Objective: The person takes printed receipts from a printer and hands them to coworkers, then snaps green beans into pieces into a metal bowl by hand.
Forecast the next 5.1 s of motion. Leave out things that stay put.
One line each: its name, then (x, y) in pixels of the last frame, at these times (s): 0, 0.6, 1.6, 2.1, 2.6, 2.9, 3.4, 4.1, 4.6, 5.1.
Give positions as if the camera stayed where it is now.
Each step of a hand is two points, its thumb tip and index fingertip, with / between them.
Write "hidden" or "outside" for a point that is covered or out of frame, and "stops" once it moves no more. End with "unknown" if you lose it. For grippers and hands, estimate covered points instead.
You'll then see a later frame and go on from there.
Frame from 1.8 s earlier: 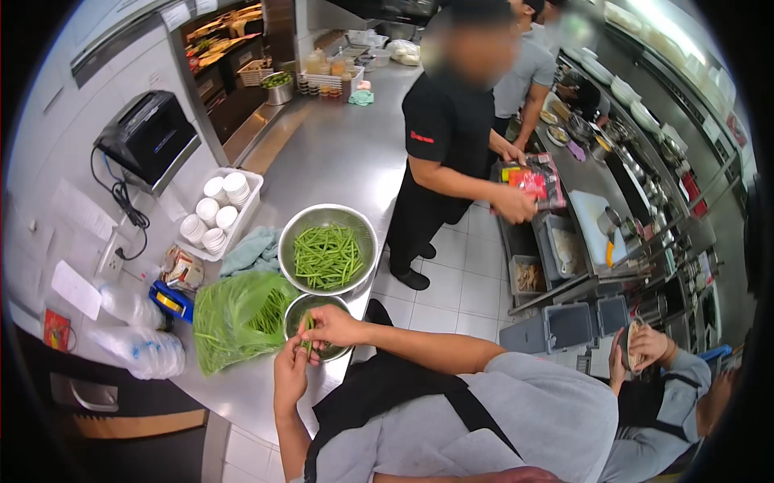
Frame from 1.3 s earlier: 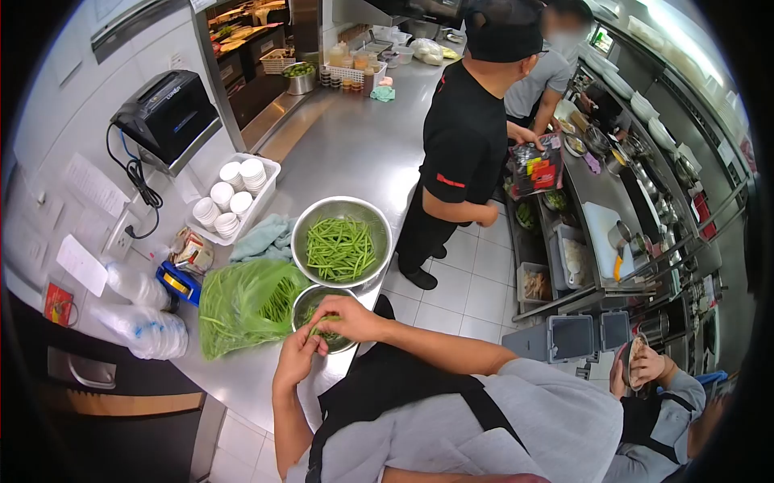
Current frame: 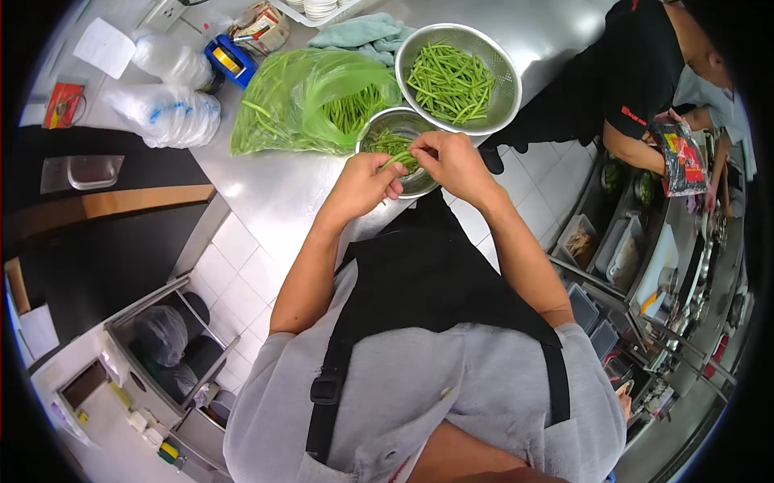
small bunch of green beans: (398, 159) (396, 159) (380, 144) (387, 153) (376, 156) (358, 140) (371, 128) (370, 132) (379, 132) (369, 111)
left hand: (400, 166)/(403, 175) (396, 164)/(394, 178) (378, 150)/(378, 161) (390, 157)/(388, 166) (377, 164)/(379, 171) (362, 142)/(367, 142) (375, 123)/(378, 118) (375, 131)/(375, 124) (371, 124)/(376, 120) (357, 106)/(367, 100)
right hand: (417, 154)/(417, 151) (413, 152)/(410, 154) (419, 150)/(416, 152) (414, 146)/(416, 145) (406, 132)/(410, 132) (382, 151)/(384, 148) (402, 149)/(399, 150) (413, 131)/(410, 139) (396, 140)/(396, 142) (384, 148)/(384, 148)

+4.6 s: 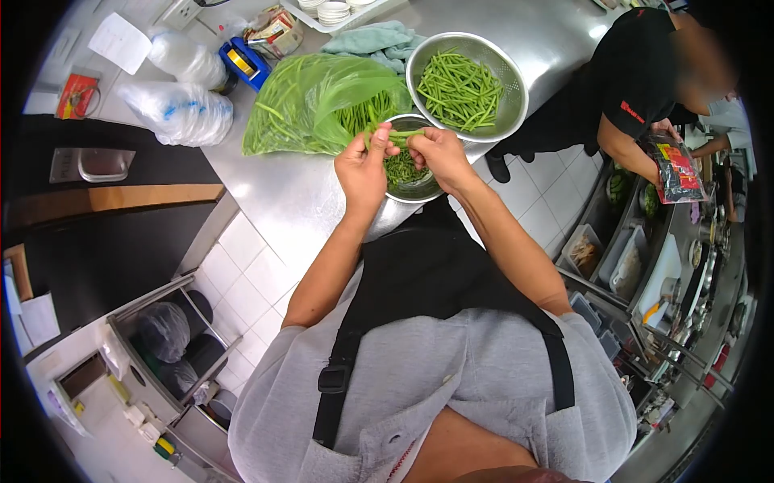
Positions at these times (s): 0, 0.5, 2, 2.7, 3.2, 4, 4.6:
small bunch of green beans: (389, 138) (380, 117) hidden hidden hidden hidden hidden
small bunch of green beans: hidden hidden hidden hidden (396, 147) (402, 163) (394, 161)
left hand: (382, 129)/(387, 126) (369, 111)/(379, 106) (332, 123)/(329, 122) (333, 113)/(327, 115) (394, 162)/(391, 164) (396, 163)/(400, 167) (392, 170)/(390, 164)
right hand: (405, 145)/(405, 147) (394, 153)/(394, 153) (413, 182)/(409, 173) (406, 187)/(403, 178) (411, 137)/(401, 130) (403, 167)/(408, 163) (414, 155)/(410, 152)

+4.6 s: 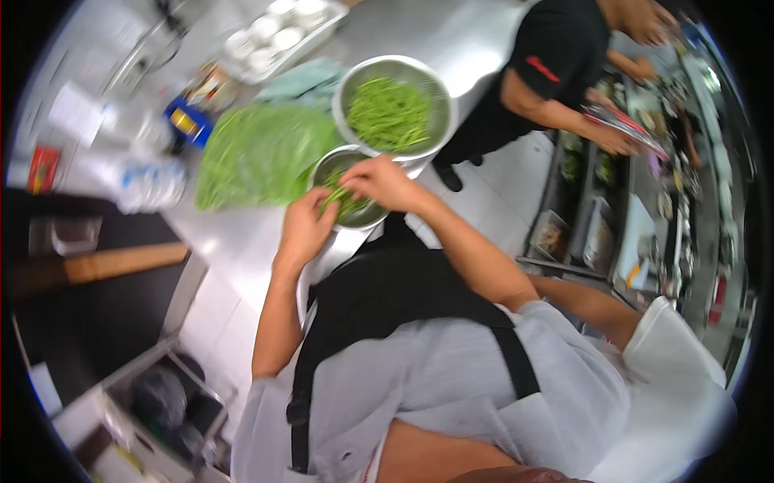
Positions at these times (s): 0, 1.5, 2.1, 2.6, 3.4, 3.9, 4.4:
green plastic bag of beans: (266, 156) (266, 156) (266, 156) (266, 152) (251, 156) stops
small bunch of green beans: (333, 196) (336, 185) (334, 177) hidden hidden hidden hidden
left hand: (332, 204)/(330, 199) (320, 173)/(327, 169) (322, 171)/(325, 164) (308, 163)/(304, 138) (288, 188)/(279, 161) (332, 192)/(332, 187) (318, 201)/(320, 195)
right hand: (349, 186)/(346, 184) (352, 178)/(348, 184) (356, 178)/(354, 183) (343, 192)/(332, 176) (316, 168)/(320, 165) (359, 180)/(360, 179) (346, 187)/(348, 182)

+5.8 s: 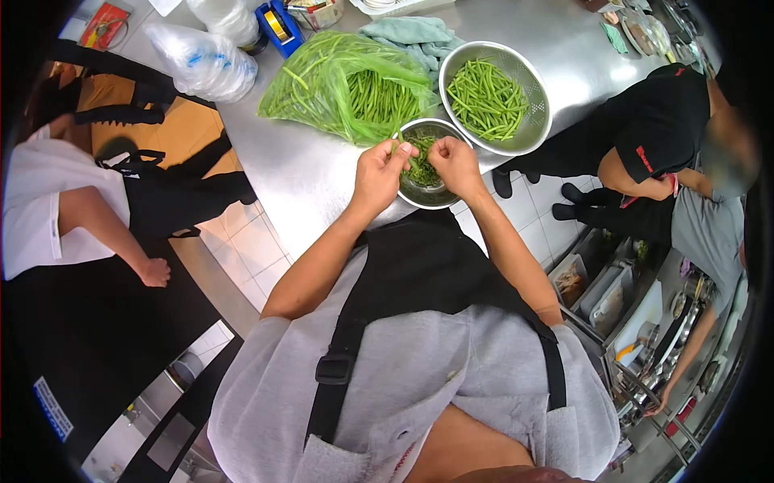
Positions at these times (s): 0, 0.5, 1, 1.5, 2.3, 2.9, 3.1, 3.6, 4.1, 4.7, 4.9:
small steel bowl: (432, 164) (432, 164) (432, 164) (432, 164) (432, 164) (427, 177) (412, 184) (356, 196) (414, 179) (410, 174) (410, 174)
small bunch of green beans: (404, 150) (412, 165) (378, 134) (389, 104) (402, 139) (390, 163) (372, 179) (315, 198) (365, 166) (377, 102) (391, 92)
left hand: (408, 147)/(414, 154) (403, 175)/(395, 178) (377, 138)/(382, 138) (393, 110)/(388, 107) (406, 130)/(412, 132) (394, 172)/(384, 174) (372, 188)/(366, 192) (321, 207)/(312, 213) (372, 165)/(358, 175) (385, 103)/(382, 99) (398, 96)/(396, 90)
right hand: (429, 151)/(431, 151) (431, 163)/(430, 161) (407, 107)/(400, 105) (407, 105)/(403, 99) (425, 153)/(420, 152) (433, 144)/(436, 133) (430, 141)/(433, 142) (413, 125)/(414, 122) (414, 114)/(412, 114) (412, 97)/(411, 89) (412, 94)/(413, 86)

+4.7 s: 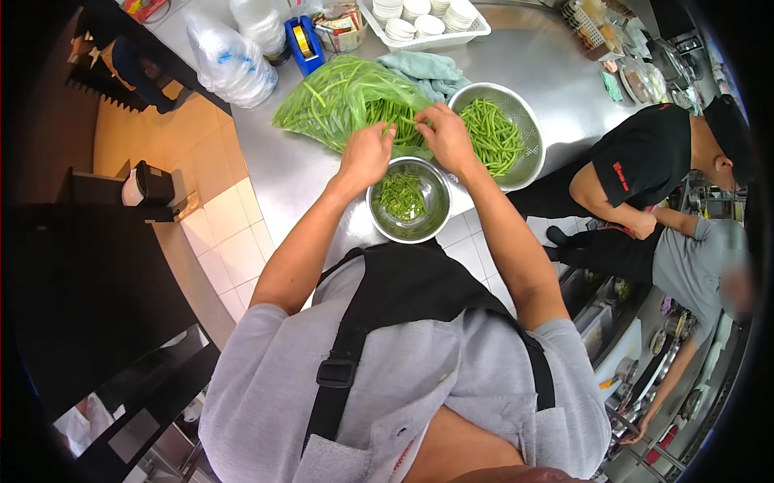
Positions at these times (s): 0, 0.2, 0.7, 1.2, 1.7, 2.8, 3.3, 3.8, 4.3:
small bunch of green beans: (388, 128) (403, 120) (419, 95) (425, 177) (384, 167) (348, 143) (406, 127) (398, 147) (385, 164)
left hand: (396, 129)/(393, 126) (410, 124)/(408, 119) (424, 96)/(424, 87) (421, 180)/(421, 173) (389, 161)/(390, 163) (363, 137)/(367, 155) (407, 131)/(399, 125) (408, 141)/(406, 147) (399, 158)/(402, 164)
right hand: (421, 127)/(420, 120) (422, 124)/(424, 117) (443, 105)/(450, 79) (447, 176)/(445, 174) (431, 180)/(429, 177) (418, 144)/(415, 138) (431, 130)/(430, 127) (448, 146)/(445, 146) (416, 178)/(417, 181)

